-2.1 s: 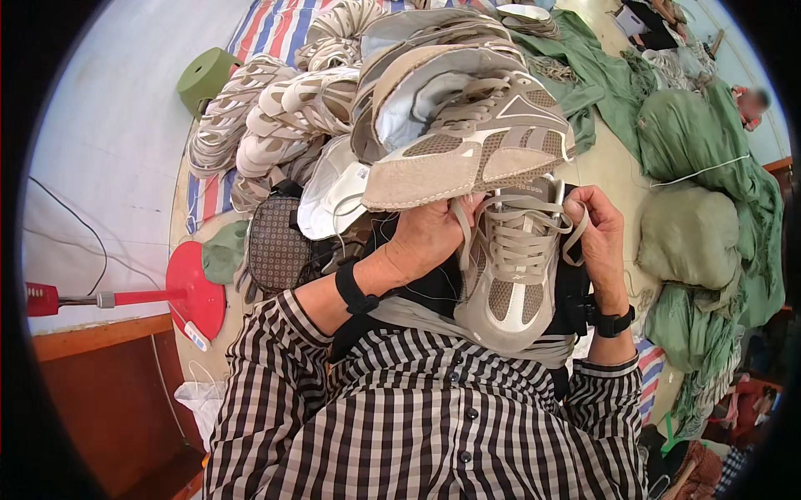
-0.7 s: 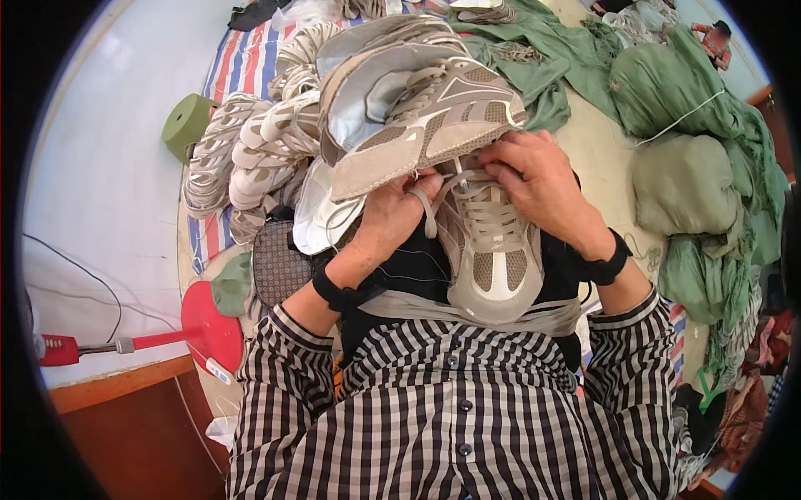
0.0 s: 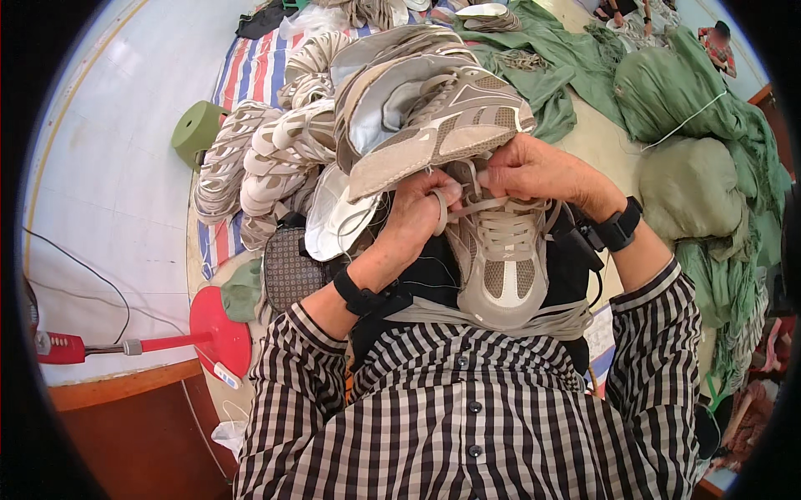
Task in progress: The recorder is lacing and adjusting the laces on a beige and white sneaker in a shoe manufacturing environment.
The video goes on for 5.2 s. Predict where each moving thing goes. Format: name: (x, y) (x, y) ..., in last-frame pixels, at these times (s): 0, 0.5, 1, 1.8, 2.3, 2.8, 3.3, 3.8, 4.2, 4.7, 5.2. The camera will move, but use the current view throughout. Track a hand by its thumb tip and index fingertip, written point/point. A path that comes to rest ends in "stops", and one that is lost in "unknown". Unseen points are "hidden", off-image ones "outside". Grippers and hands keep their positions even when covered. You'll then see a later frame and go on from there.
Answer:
beige and white sneaker upper: (501, 246) (500, 248) (508, 235) (503, 235) (488, 241) (495, 240) (509, 231) (498, 233) (501, 228) (511, 217) (493, 122)
stack of sneaker uppers: (425, 107) (425, 107) (425, 107) (425, 107) (425, 107) (425, 107) (425, 107) (425, 107) (428, 102) (424, 90) (424, 58)
flat beige shoelace: (498, 215) (497, 215) (508, 189) (511, 197) (506, 210) (515, 198) (516, 189) (488, 188) (507, 190) (507, 190) hidden
left hand: (457, 186)/(459, 195) (465, 185)/(465, 191) (449, 193)/(451, 188) (475, 170)/(485, 168) (502, 188)/(505, 184) (500, 183)/(494, 182) (379, 223)/(378, 226) (295, 239)/(292, 237) (372, 203)/(355, 153) (381, 135)/(396, 102) (485, 210)/(518, 125)
right hand: (487, 183)/(490, 186) (482, 188)/(475, 183) (615, 154)/(618, 148) (547, 191)/(538, 173) (522, 186)/(523, 187) (528, 179)/(525, 177) (574, 151)/(553, 166) (535, 177)/(538, 174) (557, 251)/(552, 215) (551, 231)/(555, 201) (511, 153)/(509, 141)

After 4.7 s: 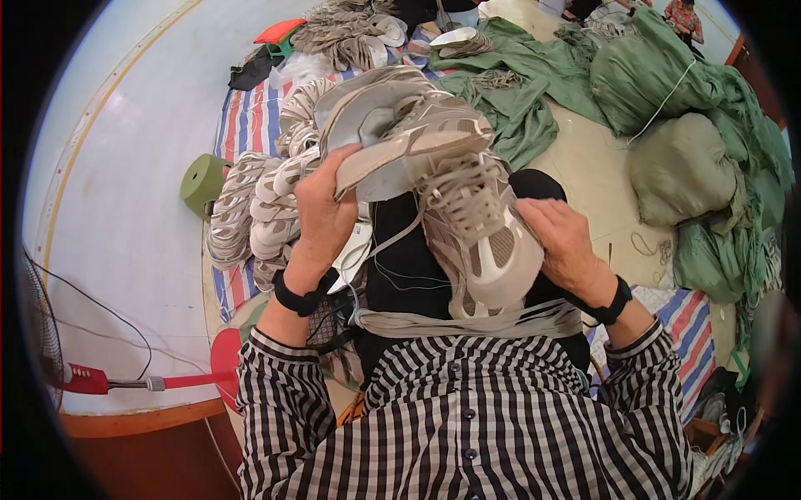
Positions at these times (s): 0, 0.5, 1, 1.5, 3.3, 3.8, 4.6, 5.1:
beige and white sneaker upper: (482, 229) (446, 145) (437, 170) (390, 144) (418, 195) (375, 131) (365, 138) (365, 138)
stack of sneaker uppers: (394, 127) (390, 100) (392, 106) (394, 98) (418, 127) (386, 90) (369, 90) (369, 90)
beige and white sneaker upper: (482, 309) (482, 309) (478, 249) (468, 235) (492, 278) (493, 226) (480, 232) (478, 242)
left hand: (356, 175)/(363, 145) (438, 224)/(445, 147) (408, 191)/(423, 137) (329, 122)/(336, 100) (335, 184)/(348, 155) (305, 112)/(306, 102) (435, 198)/(428, 177) (459, 187)/(456, 188)
right hand: (523, 236)/(519, 207) (469, 171)/(465, 161) (483, 196)/(497, 157) (498, 215)/(503, 179) (523, 249)/(502, 231) (493, 173)/(476, 167) (483, 180)/(474, 171) (498, 191)/(494, 185)

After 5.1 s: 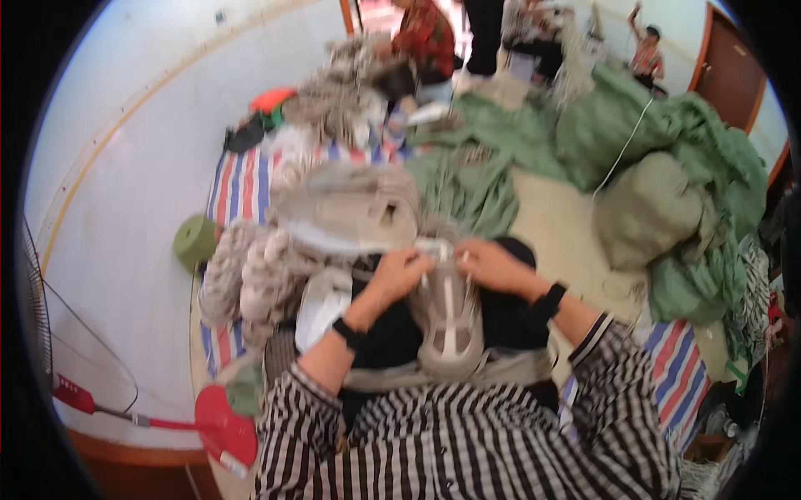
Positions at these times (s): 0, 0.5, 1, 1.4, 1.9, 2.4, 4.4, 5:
beige and white sneaker upper: (447, 310) (447, 310) (463, 303) (447, 300) stops
flat beige shoelace: hidden hidden hidden hidden hidden hidden (634, 375) (593, 372)
bundle of beige shoelaces: (432, 376) (432, 376) (432, 376) (432, 376) (427, 379) (433, 389) (469, 367) (454, 375)
left hand: (427, 263)/(425, 264) (422, 268)/(422, 262) (322, 298)/(328, 291) (362, 375)/(363, 357) (398, 396)/(396, 390) (422, 412)/(415, 405) (390, 356)/(398, 352) (400, 384)/(416, 349)
right hand: (460, 264)/(458, 259) (461, 263)/(457, 262) (478, 261)/(470, 242) (483, 356)/(477, 349) (464, 387)/(461, 375) (456, 381)/(442, 370) unknown

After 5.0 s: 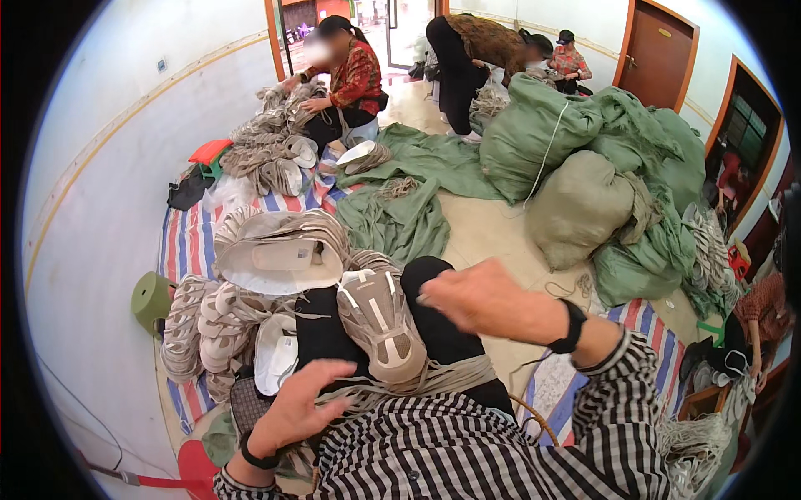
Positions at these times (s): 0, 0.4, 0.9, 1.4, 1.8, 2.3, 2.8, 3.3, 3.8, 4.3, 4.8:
flat beige shoelace: (526, 365) (383, 335) (321, 301) (334, 309) (347, 325) (387, 335) (394, 338) stops
left hand: (346, 405)/(354, 371) (366, 358)/(375, 329) (144, 329)/(148, 314) (81, 360)/(79, 346) (92, 364)/(90, 356) (376, 361)/(368, 320) (405, 379)/(400, 347) (404, 381)/(409, 358) (402, 379)/(409, 356) (402, 380)/(409, 357) (380, 337)/(377, 334)
right hand: (441, 302)/(432, 297) (411, 331)/(406, 325) (514, 258)/(508, 253) (532, 244)/(531, 241) (549, 249)/(542, 244) (402, 315)/(392, 311) (413, 323)/(403, 318) (411, 327)/(406, 323) (407, 326)/(408, 321) (399, 329)/(401, 326) (400, 330)/(400, 327)

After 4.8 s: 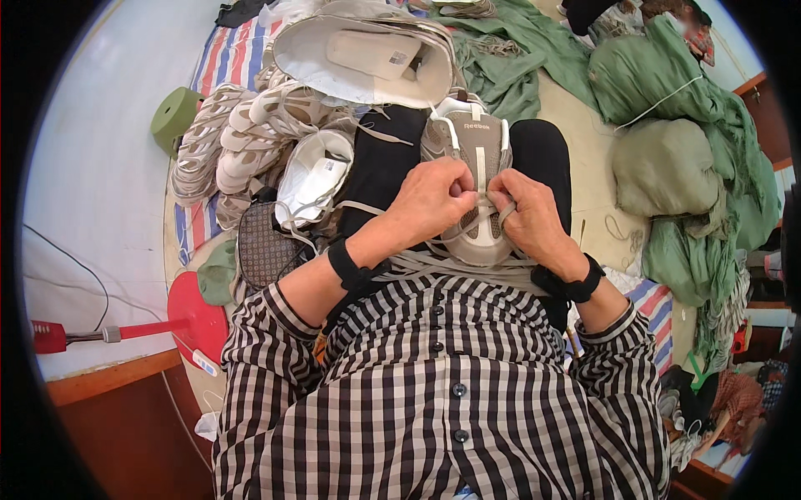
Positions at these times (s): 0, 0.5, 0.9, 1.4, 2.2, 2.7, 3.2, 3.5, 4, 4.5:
flat beige shoelace: (482, 204) (477, 197) (479, 189) (476, 190) (479, 189) (475, 189) (477, 188) (478, 188) (493, 189) (475, 188)
left hand: (468, 194)/(463, 189) (440, 195)/(438, 187) (194, 217)/(192, 213) (199, 216)/(196, 216) (381, 204)/(396, 181) (279, 198)/(281, 180) (142, 226)/(142, 226) (126, 248)/(130, 245) (113, 286)/(117, 289) (125, 258)/(127, 255)
right hand: (495, 196)/(497, 192) (511, 184)/(509, 201) (711, 202)/(697, 228) (654, 222)/(657, 210) (582, 198)/(580, 193) (672, 252)/(670, 246) (707, 322)/(708, 316) (709, 363)/(711, 358) (706, 363)/(709, 359) (705, 355)/(707, 349)

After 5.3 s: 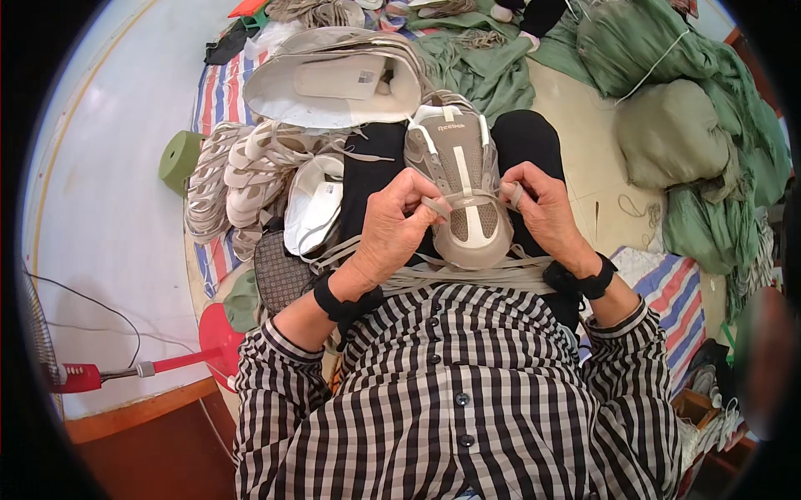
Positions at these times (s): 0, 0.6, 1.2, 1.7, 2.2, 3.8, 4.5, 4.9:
flat beige shoelace: (467, 196) (467, 194) (469, 194) (470, 195) (472, 200) (465, 211) (469, 213) (474, 209)
left hand: (440, 199)/(436, 196) (439, 196)/(440, 195) (439, 205)/(441, 199) (438, 200)/(442, 197) (445, 200)/(452, 190) (443, 219)/(446, 210) stops
right hand: (504, 186)/(505, 185) (506, 197)/(507, 192) (504, 190)/(500, 183) (509, 190)/(502, 184) (507, 194)/(500, 186) (496, 213)/(486, 200) (495, 219)/(491, 200) (492, 199)/(499, 191)

